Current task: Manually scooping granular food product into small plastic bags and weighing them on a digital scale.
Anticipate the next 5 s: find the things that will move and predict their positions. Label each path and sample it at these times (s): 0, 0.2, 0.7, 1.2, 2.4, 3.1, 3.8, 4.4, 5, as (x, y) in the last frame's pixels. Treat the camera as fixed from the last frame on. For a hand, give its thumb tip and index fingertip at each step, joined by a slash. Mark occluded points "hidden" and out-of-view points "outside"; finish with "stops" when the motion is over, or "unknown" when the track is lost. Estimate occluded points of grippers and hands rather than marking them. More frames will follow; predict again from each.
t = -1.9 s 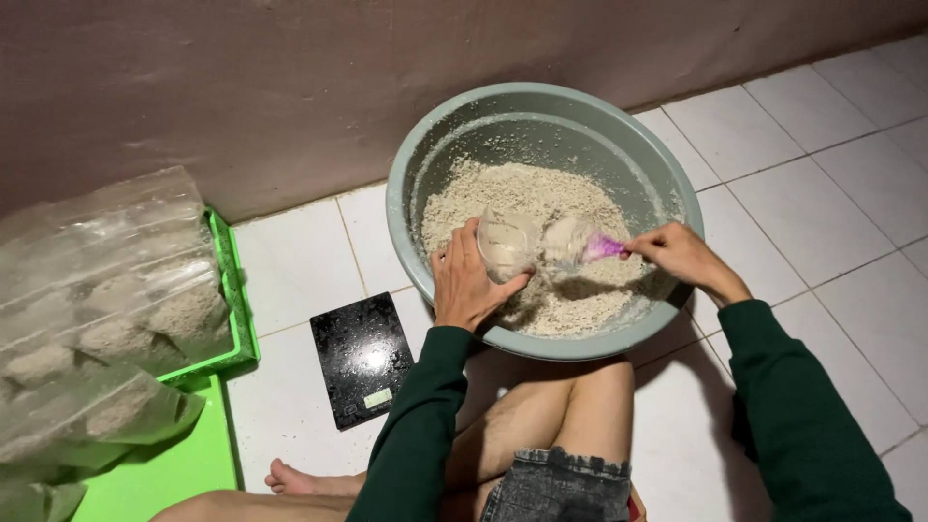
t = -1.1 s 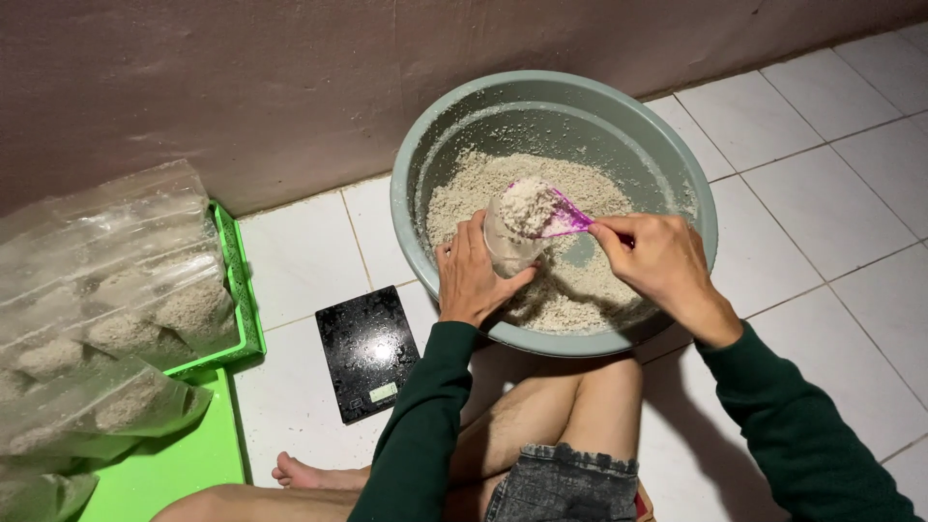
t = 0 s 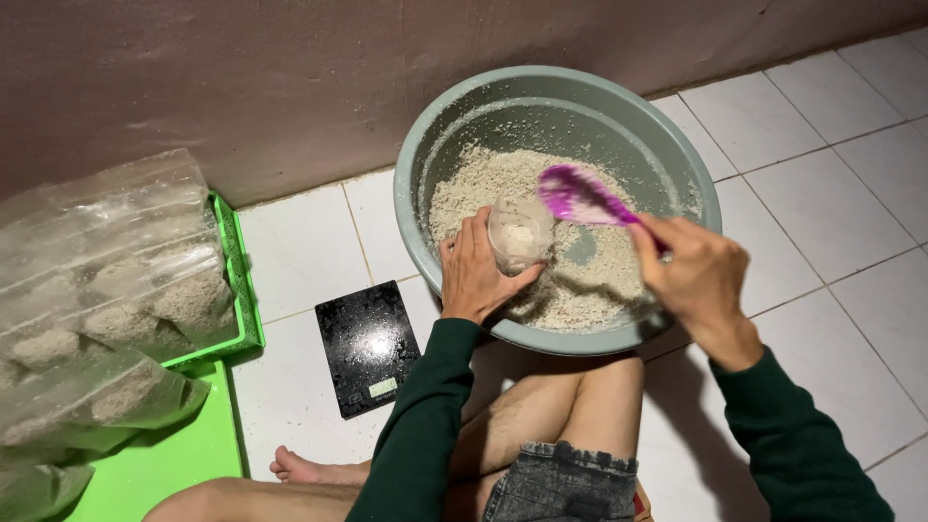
purple plastic rice paddle: (621, 215) (622, 269) (590, 288) (626, 271) (613, 214) (574, 207) (628, 186) (606, 293) (609, 298)
left hand: (539, 266)/(492, 206) (535, 265)/(498, 212) (482, 238)/(494, 215) (481, 239)/(495, 213) (485, 239)/(495, 212) (493, 242)/(498, 211) (492, 242)/(495, 212) (494, 241)/(495, 213) (487, 233)/(489, 219)
right hand: (638, 228)/(640, 226) (643, 279)/(652, 286) (602, 297)/(613, 297) (647, 280)/(638, 286) (632, 227)/(636, 221) (589, 219)/(583, 213) (637, 202)/(632, 195) (614, 300)/(617, 294) (550, 247)/(558, 240)

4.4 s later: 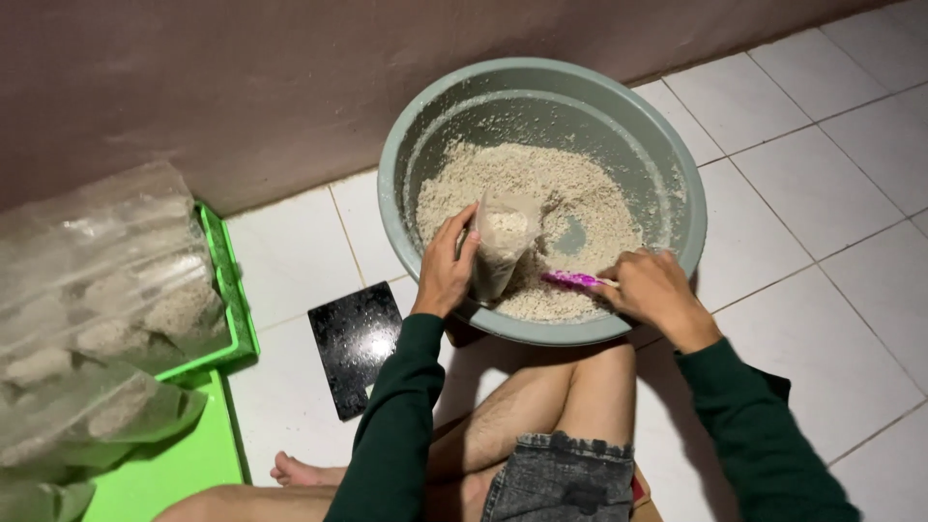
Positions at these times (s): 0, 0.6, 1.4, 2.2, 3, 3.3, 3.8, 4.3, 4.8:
small clear zip bag of grains: (502, 246) (500, 247) (485, 247) (458, 188) (331, 319) (336, 318) (369, 316) (381, 313) (381, 313)
left hand: (476, 234)/(477, 206) (470, 227)/(472, 213) (451, 220)/(443, 225) (412, 176)/(401, 177) (290, 325)/(290, 321) (298, 326)/(296, 319) (334, 357)/(330, 324) (313, 359)/(324, 334) (313, 360)/(323, 337)
right hand: (602, 288)/(605, 282) (533, 238)/(541, 230) (525, 228)/(527, 224) (506, 165)/(507, 159) (359, 296)/(350, 294) (372, 295)/(360, 290) (408, 334)/(391, 313) (417, 326)/(405, 308) (412, 321)/(409, 305)

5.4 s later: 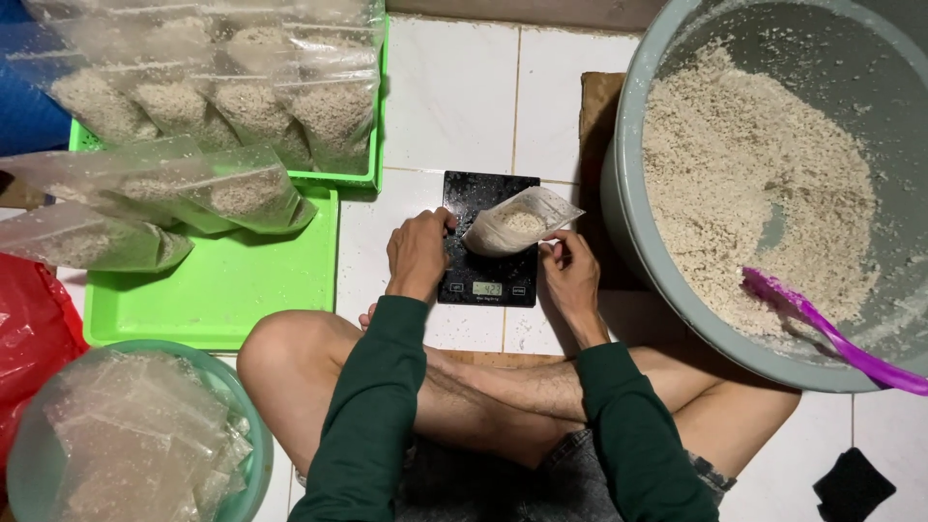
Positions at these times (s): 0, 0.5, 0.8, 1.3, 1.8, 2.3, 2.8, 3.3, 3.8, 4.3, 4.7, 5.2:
purple plastic rice paddle: (819, 322) (819, 322) (819, 322) (819, 322) (819, 322) (788, 308) (825, 274) (815, 300) (909, 276) outside outside outside
small clear zip bag of grains: (518, 223) (511, 227) (506, 240) (772, 243) (737, 233) (747, 217) (744, 222) (749, 225) stops
left hand: (434, 250)/(449, 227) (497, 243)/(475, 201) (465, 232)/(465, 231) (747, 186)/(760, 192) (716, 193)/(724, 169) (764, 267)/(748, 161) (758, 270)/(742, 169) (766, 274)/(743, 168) (759, 273)/(739, 167) (758, 272)/(748, 169) stops
right hand: (543, 249)/(544, 241) (558, 230)/(564, 218) (555, 250)/(560, 247) (889, 299)/(907, 309) (790, 290)/(800, 283) (798, 325)/(820, 314) (830, 292)/(836, 302) (829, 310)/(821, 328) (922, 296)/(907, 289) outside outside outside

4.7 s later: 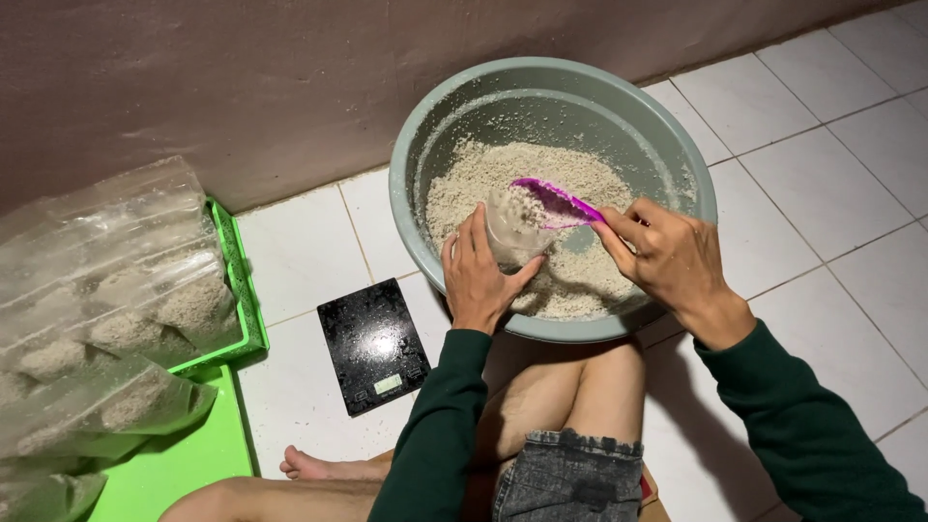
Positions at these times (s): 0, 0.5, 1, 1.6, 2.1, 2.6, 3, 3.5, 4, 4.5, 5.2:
purple plastic rice paddle: (590, 213) (591, 216) (629, 232) (601, 276) stops
small clear zip bag of grains: (516, 232) (515, 235) (517, 230) (522, 233) (503, 254) (490, 223) (389, 246) (343, 333) (364, 315) stops
left hand: (540, 260)/(482, 204) (541, 262)/(483, 205) (537, 263)/(482, 205) (551, 267)/(485, 200) (475, 234)/(475, 215) (453, 193)/(450, 191) (338, 227)/(336, 228) (308, 338)/(311, 337) (322, 369)/(327, 342) (332, 367)/(336, 344) (316, 344)/(296, 290)
right hand: (606, 222)/(604, 219) (607, 223)/(603, 223) (640, 241)/(662, 255) (616, 281)/(624, 279) (535, 254)/(541, 247) (539, 209)/(544, 211) (441, 209)/(444, 214) (380, 309)/(375, 308) (409, 306)/(408, 295) (421, 320)/(420, 317) (425, 321)/(421, 314)

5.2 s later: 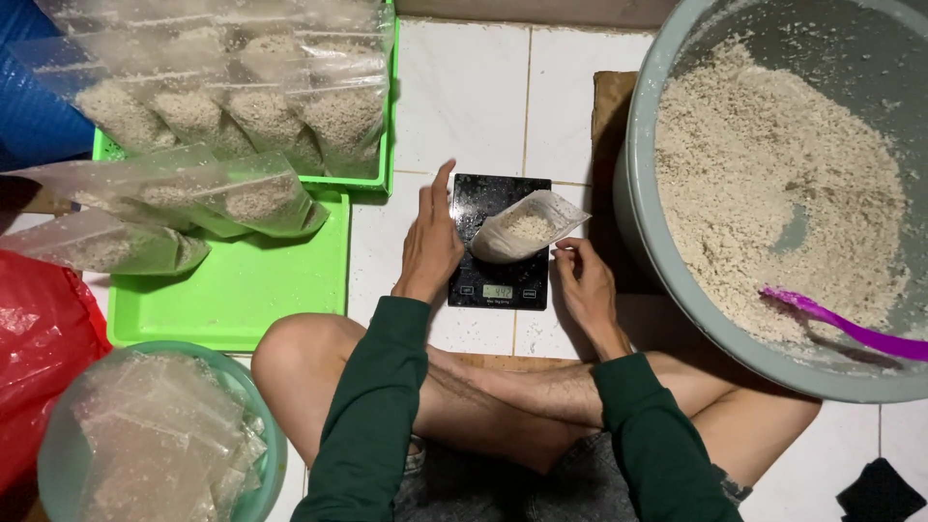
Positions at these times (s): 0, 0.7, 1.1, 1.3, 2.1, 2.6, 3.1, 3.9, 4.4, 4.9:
small clear zip bag of grains: (523, 229) (513, 222) (508, 240) (507, 238) (509, 229) (510, 231) (513, 233) (515, 236) (510, 237) (506, 235)
left hand: (441, 233)/(445, 164) (514, 258)/(505, 193) (510, 240)/(505, 221) (505, 233)/(494, 216) (491, 210)/(489, 202) (487, 205)/(491, 201) (504, 214)/(500, 220) (509, 223)/(500, 217) (499, 221)/(493, 218) (508, 226)/(502, 223)
right hand: (560, 257)/(557, 247) (510, 254)/(532, 184) (516, 237)/(535, 217) (517, 227)/(538, 210) (519, 213)/(541, 186) (511, 216)/(533, 187) (505, 222)/(528, 191) (505, 227)/(539, 179) (520, 225)/(551, 177) (517, 221)/(544, 170)

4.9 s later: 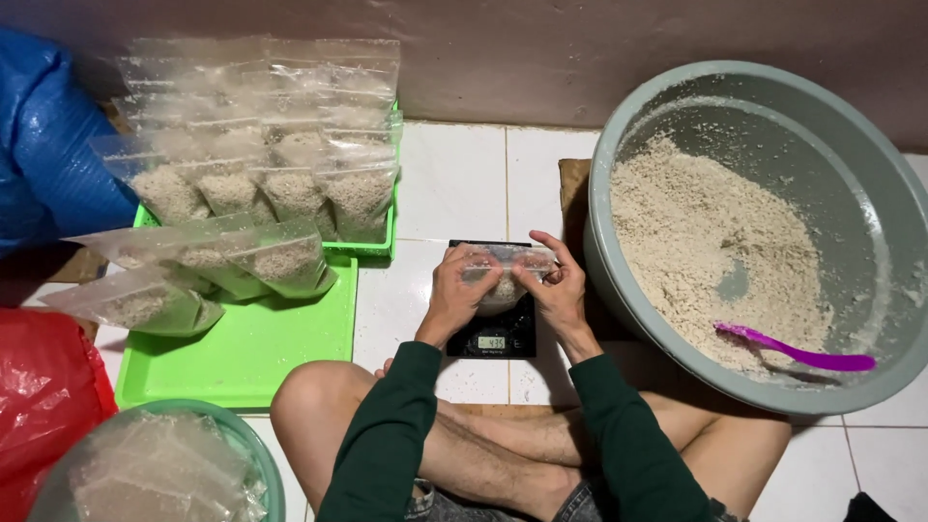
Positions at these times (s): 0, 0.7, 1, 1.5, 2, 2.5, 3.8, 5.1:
small clear zip bag of grains: (502, 280) (501, 279) (499, 281) (498, 278) (500, 280) (496, 280) (494, 280) (437, 281)
left hand: (503, 272)/(498, 271) (503, 273)/(497, 271) (500, 274)/(495, 272) (494, 271)/(490, 268) (499, 274)/(493, 270) (505, 276)/(496, 271) (495, 274)/(486, 269) (456, 328)/(399, 269)
right hand: (512, 267)/(532, 226) (527, 279)/(553, 233) (534, 275)/(572, 251) (537, 274)/(576, 256) (525, 277)/(564, 250) (510, 277)/(550, 246) (499, 268)/(540, 246) (448, 278)/(484, 261)

